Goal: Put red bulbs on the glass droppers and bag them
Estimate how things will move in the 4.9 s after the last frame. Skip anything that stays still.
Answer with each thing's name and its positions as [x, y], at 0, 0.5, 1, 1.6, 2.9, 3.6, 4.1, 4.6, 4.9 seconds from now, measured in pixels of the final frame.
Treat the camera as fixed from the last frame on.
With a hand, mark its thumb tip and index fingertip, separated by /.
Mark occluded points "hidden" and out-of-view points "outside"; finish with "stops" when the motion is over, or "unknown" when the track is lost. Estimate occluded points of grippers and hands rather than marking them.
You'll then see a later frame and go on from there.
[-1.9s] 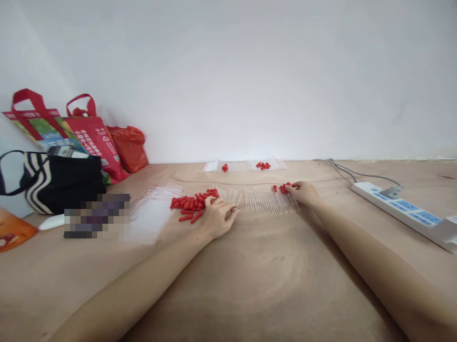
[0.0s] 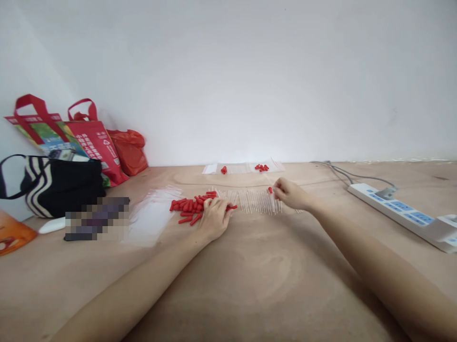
red rubber bulb: [232, 207] [238, 208] [238, 208] [240, 216] [242, 219] [242, 214] [260, 183] [281, 189] [281, 189]
clear glass dropper tube: hidden [254, 208] [252, 210] [252, 215] [251, 219] [253, 215] [269, 192] [285, 197] [285, 197]
left hand: [230, 209]/[232, 207] [239, 211]/[240, 211] [238, 211]/[241, 211] [240, 214]/[243, 217] [243, 219]/[243, 221] [241, 215]/[242, 217] [238, 212]/[240, 200] [234, 213]/[238, 204] [234, 213]/[237, 207]
right hand: [276, 191]/[275, 193] [264, 211]/[259, 212] [260, 213]/[256, 214] [259, 215]/[255, 216] [256, 219]/[257, 222] [257, 215]/[257, 216] [270, 197]/[269, 197] [283, 195]/[286, 196] [283, 197]/[283, 198]

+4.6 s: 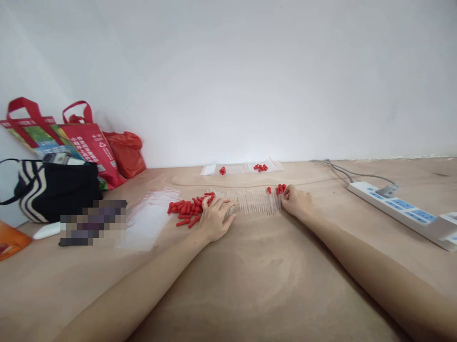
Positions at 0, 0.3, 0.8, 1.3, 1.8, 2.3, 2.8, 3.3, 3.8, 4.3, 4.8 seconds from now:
red rubber bulb: hidden hidden hidden hidden [200, 210] [221, 197] [235, 207] [237, 209] [236, 211] [238, 216] [237, 217]
clear glass dropper tube: hidden hidden hidden [267, 191] [252, 206] [251, 205] [250, 207] [250, 208] [248, 213] [249, 215] [249, 217]
left hand: [233, 214]/[236, 205] [233, 215]/[236, 208] [230, 211]/[224, 207] [219, 205]/[219, 202] [199, 220]/[193, 219] [223, 204]/[224, 201] [235, 215]/[232, 212] [235, 214]/[233, 214] [239, 213]/[243, 211] [240, 217]/[244, 220] [241, 219]/[242, 220]
right hand: [282, 195]/[285, 196] [282, 198]/[282, 198] [281, 201]/[283, 205] [272, 197]/[275, 197] [261, 208]/[261, 211] [265, 209]/[256, 206] [259, 210]/[257, 211] [258, 210]/[257, 211] [255, 215]/[253, 216] [261, 214]/[252, 216] [259, 217]/[252, 219]

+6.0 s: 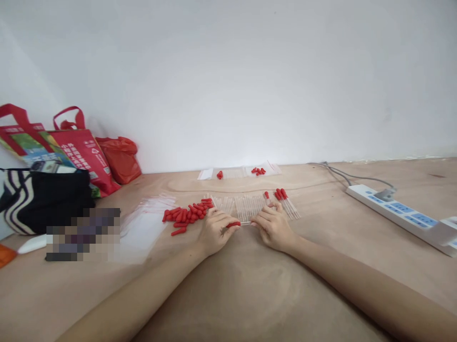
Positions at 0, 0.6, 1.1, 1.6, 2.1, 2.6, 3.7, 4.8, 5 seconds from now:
red rubber bulb: [234, 224] [236, 224] [274, 194] stops
clear glass dropper tube: [248, 224] [248, 224] [279, 202] hidden hidden hidden [278, 207] stops
red rubber bulb: hidden hidden hidden [205, 204] [208, 205] [215, 202] [231, 218] [236, 231] [237, 232]
clear glass dropper tube: hidden hidden hidden hidden hidden [254, 206] [246, 219] [247, 228] [247, 229]
left hand: [239, 225]/[240, 226] [238, 224]/[240, 221] [229, 222]/[230, 209] [210, 203]/[210, 201] [211, 205]/[213, 203] [218, 204]/[219, 203] [234, 220]/[234, 214] [241, 230]/[241, 233] [242, 232]/[242, 234]
right hand: [254, 223]/[253, 226] [253, 221]/[255, 224] [278, 198]/[280, 200] [276, 205]/[278, 209] [278, 204]/[278, 207] [260, 213]/[261, 214] [255, 223]/[248, 221] [258, 228]/[249, 230] [255, 229]/[250, 232]

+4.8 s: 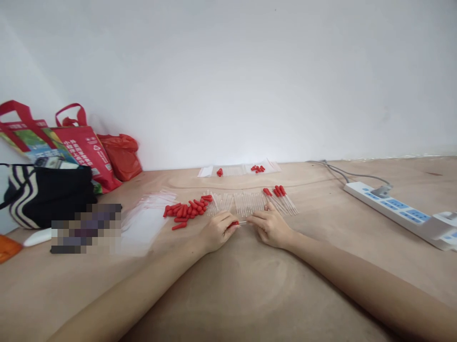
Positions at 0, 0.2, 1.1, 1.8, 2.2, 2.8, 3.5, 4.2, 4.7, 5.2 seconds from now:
red rubber bulb: [234, 224] [234, 226] [268, 183] [272, 192] stops
clear glass dropper tube: [245, 223] [245, 224] [275, 192] [276, 200] hidden hidden hidden [280, 204] stops
red rubber bulb: hidden hidden hidden hidden hidden hidden [194, 213] [231, 213] [231, 216] [234, 221]
clear glass dropper tube: hidden hidden hidden hidden hidden [250, 207] [248, 212] [247, 214] [245, 214] [245, 220]
red rubber bulb: [179, 226] [179, 226] [179, 226] [179, 226] [179, 226] hidden hidden [146, 231] [164, 224] [169, 221]
left hand: [239, 225]/[239, 228] [240, 227]/[240, 229] [232, 222]/[235, 208] [231, 223]/[234, 220] [231, 223]/[234, 220] [202, 201]/[201, 203] [197, 222]/[196, 222] [233, 221]/[229, 214] [236, 222]/[228, 217] [237, 222]/[241, 224]
right hand: [256, 223]/[247, 225] [253, 224]/[248, 227] [274, 193]/[272, 192] [276, 201]/[277, 203] [277, 203]/[280, 207] [256, 210]/[259, 212] [254, 214]/[256, 217] [253, 216]/[249, 216] [252, 219]/[247, 218] [257, 220]/[245, 220]

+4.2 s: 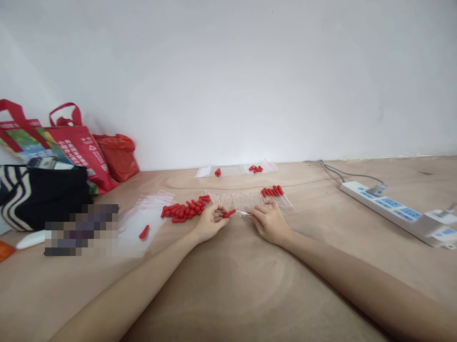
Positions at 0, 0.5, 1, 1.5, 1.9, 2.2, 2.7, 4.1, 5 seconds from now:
red rubber bulb: [229, 213] [229, 216] [232, 221] [231, 224] [231, 227] [232, 228] [250, 191] [265, 193] [265, 193]
clear glass dropper tube: [246, 214] [243, 214] [243, 219] [243, 222] [244, 225] [244, 227] [260, 199] hidden hidden
red rubber bulb: [144, 232] [163, 224] [167, 221] [167, 221] [167, 221] [167, 221] hidden hidden hidden
left hand: [231, 220]/[227, 214] [234, 222]/[226, 217] [235, 222]/[239, 223] [237, 226]/[238, 228] [237, 229]/[239, 231] [238, 230]/[240, 231] [229, 217]/[231, 207] [222, 211]/[214, 205] [208, 195]/[209, 197]
right hand: [252, 216]/[247, 216] [250, 218]/[246, 217] [255, 219]/[243, 219] [256, 222]/[248, 225] [252, 226]/[250, 229] [248, 227]/[248, 232] [263, 203]/[264, 207] [270, 203]/[270, 204] [261, 205]/[261, 206]

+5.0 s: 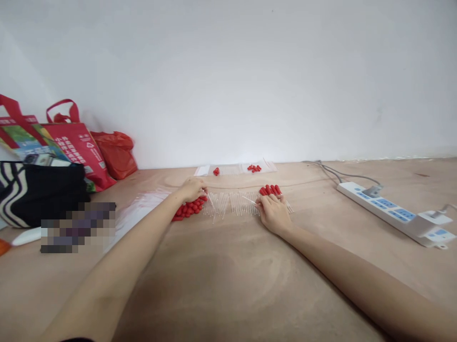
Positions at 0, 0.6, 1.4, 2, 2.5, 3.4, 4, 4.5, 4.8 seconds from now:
red rubber bulb: [204, 191] [210, 193] [223, 212] [226, 219] [223, 221] [241, 191] [270, 189] stops
clear glass dropper tube: [251, 200] [248, 201] [240, 213] [239, 219] [238, 220] [252, 199] [276, 197] hidden hidden
left hand: [205, 194]/[207, 196] [211, 188]/[213, 191] [226, 215]/[222, 212] [229, 220]/[232, 220] [230, 222]/[232, 222] [223, 216]/[224, 202] [221, 218]/[222, 211] [194, 200]/[191, 201] [199, 202]/[195, 203]
right hand: [258, 205]/[259, 206] [258, 207]/[253, 205] [249, 216]/[247, 216] [248, 219]/[243, 221] [247, 221]/[244, 224] [255, 204]/[255, 207] [271, 195]/[275, 197] [263, 204]/[266, 208] [264, 205]/[267, 209]

